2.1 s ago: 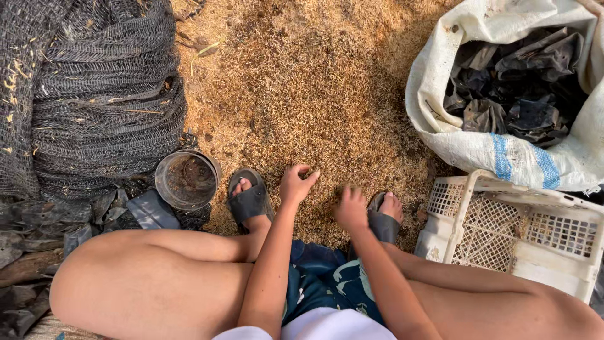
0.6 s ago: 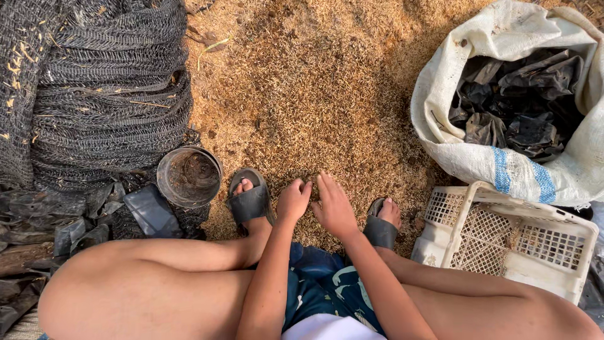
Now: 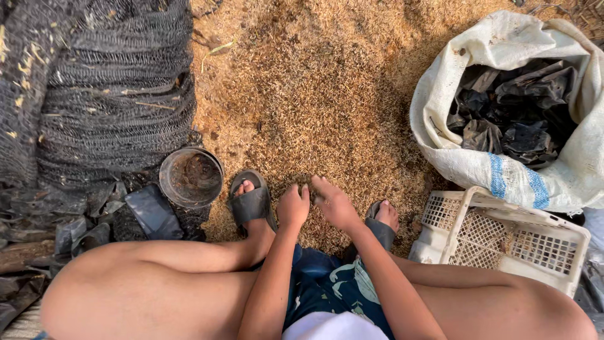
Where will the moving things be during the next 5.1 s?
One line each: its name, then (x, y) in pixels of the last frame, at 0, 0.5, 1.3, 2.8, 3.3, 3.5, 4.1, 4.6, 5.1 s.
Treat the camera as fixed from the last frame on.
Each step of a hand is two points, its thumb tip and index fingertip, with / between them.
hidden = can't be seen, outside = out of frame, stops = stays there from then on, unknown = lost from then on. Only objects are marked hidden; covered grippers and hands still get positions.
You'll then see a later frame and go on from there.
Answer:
small black polybag: (311, 192) (312, 186) (328, 187) (441, 334) outside outside hidden hidden hidden
left hand: (306, 188)/(301, 194) (313, 193)/(312, 202) (323, 182)/(322, 177) (283, 178)/(286, 169) (288, 174)/(291, 166) (287, 173)/(292, 165) (277, 168)/(279, 166) (296, 162)/(299, 160) (315, 171)/(317, 168)
right hand: (318, 202)/(316, 182) (319, 195)/(317, 192) (324, 189)/(325, 180) (431, 329)/(432, 317) (504, 266)/(506, 260) (508, 176)/(511, 164) (475, 123)/(486, 115) (559, 122)/(551, 115) (570, 129)/(570, 124)

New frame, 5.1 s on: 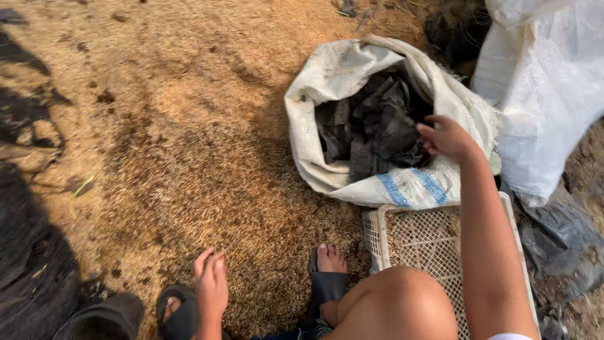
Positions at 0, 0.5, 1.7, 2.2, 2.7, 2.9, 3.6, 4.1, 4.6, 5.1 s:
small black polybag: hidden hidden outside outside (70, 240) (165, 195) (327, 186) (255, 230) (245, 231) (227, 230)
left hand: (218, 260)/(223, 252) outside/(257, 327) outside outside (76, 260)/(74, 257) (165, 226)/(154, 217) (57, 325)/(50, 287) (249, 241)/(239, 225) (243, 240)/(225, 219) (219, 239)/(222, 235)
right hand: (421, 127)/(423, 119) (322, 140)/(300, 118) (285, 124)/(277, 99) unknown

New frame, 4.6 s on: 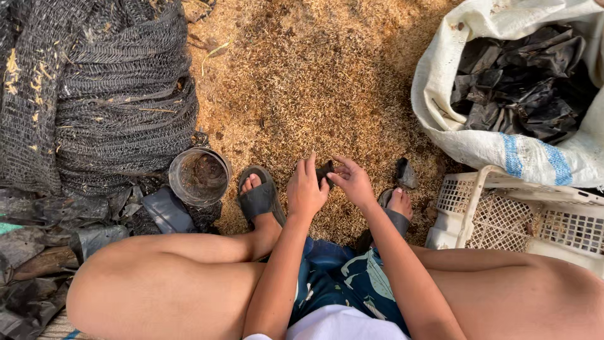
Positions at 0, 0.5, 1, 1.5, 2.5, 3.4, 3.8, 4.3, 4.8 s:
small black polybag: (325, 174) (307, 167) (272, 157) (300, 161) (320, 176) (322, 172) (319, 177) (323, 170) (327, 176)
left hand: (322, 181)/(312, 155) (299, 172)/(302, 170) (269, 164)/(264, 144) (293, 167)/(295, 151) (320, 183)/(312, 164) (314, 178)/(313, 170) (315, 182)/(315, 167) (325, 175)/(322, 158) (328, 170)/(330, 166)
right hand: (328, 176)/(333, 157) (317, 178)/(325, 159) (320, 150)/(303, 142) (319, 197)/(318, 170) (342, 178)/(356, 162) (322, 169)/(328, 156) (320, 183)/(318, 180) (347, 204)/(364, 186) (353, 197)/(361, 180)

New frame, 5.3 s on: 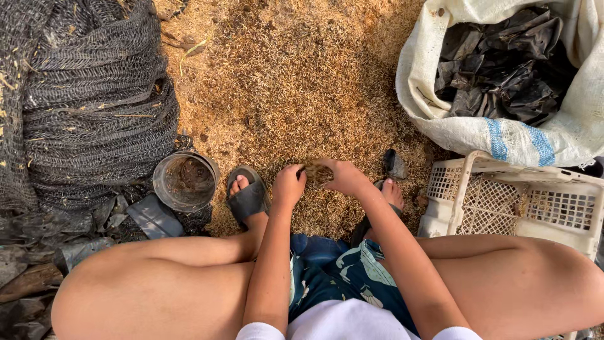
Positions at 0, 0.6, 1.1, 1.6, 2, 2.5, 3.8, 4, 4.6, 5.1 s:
small black polybag: (310, 175) (312, 176) (312, 176) (312, 177) (311, 178) (318, 176) (320, 183) (321, 178) (314, 177) (312, 183)
left hand: (304, 171)/(301, 163) (306, 173)/(302, 173) (305, 175)/(300, 183) (312, 189)/(311, 198) (310, 188)/(311, 196) (317, 173)/(306, 160) (314, 170)/(320, 169) (325, 175)/(325, 170) (306, 177)/(307, 169) (305, 177)/(300, 180)
right hand: (324, 187)/(315, 163) (322, 201)/(312, 176) (323, 189)/(310, 177) (317, 187)/(315, 186) (318, 185)/(316, 183) (325, 184)/(334, 174) (327, 196)/(317, 179) (340, 182)/(340, 167) (323, 186)/(322, 175) (326, 188)/(321, 169)

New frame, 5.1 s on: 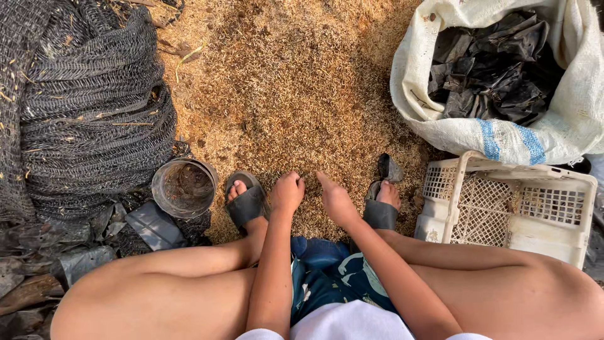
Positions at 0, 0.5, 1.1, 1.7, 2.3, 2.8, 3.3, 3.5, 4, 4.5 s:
left hand: (302, 179)/(296, 182) (303, 179)/(299, 181) (305, 190)/(305, 199) (311, 172)/(308, 168) (302, 177)/(302, 174) (300, 176)/(300, 171) (298, 178)/(294, 181) (301, 180)/(296, 182) (314, 182)/(309, 167) (313, 182)/(306, 169)
right hand: (323, 190)/(317, 171) (320, 200)/(308, 183) (311, 190)/(309, 187) (349, 205)/(356, 192) (336, 188)/(337, 181) (319, 185)/(313, 173) (306, 210)/(303, 183) (313, 207)/(304, 181) (316, 181)/(321, 169) (327, 185)/(326, 171)

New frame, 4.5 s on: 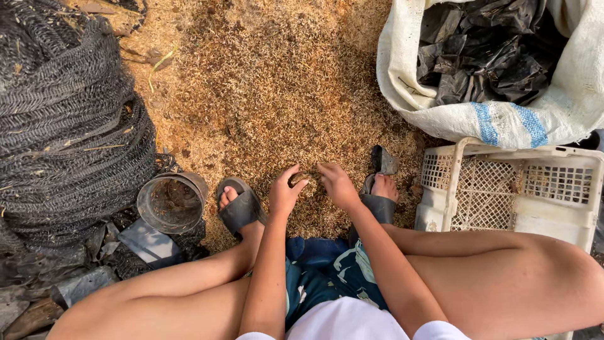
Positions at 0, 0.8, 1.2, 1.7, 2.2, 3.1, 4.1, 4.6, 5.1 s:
small black polybag: (301, 180) (291, 183) (289, 185) (293, 184) (305, 184) (330, 134) (438, 247) (449, 251) (458, 250)
left hand: (305, 179)/(297, 166) (290, 182)/(283, 181) (290, 183)/(285, 188) (290, 184)/(287, 182) (303, 178)/(300, 167) (313, 149)/(300, 118) (305, 168)/(310, 163) (300, 175)/(304, 171) (302, 179)/(302, 178)
right hand: (320, 180)/(319, 165) (314, 185)/(312, 169) (313, 177)/(310, 155) (304, 209)/(295, 182) (308, 183)/(315, 170) (348, 130)/(344, 108) (450, 251)/(449, 243) (460, 256)/(463, 254) (470, 249)/(476, 241)

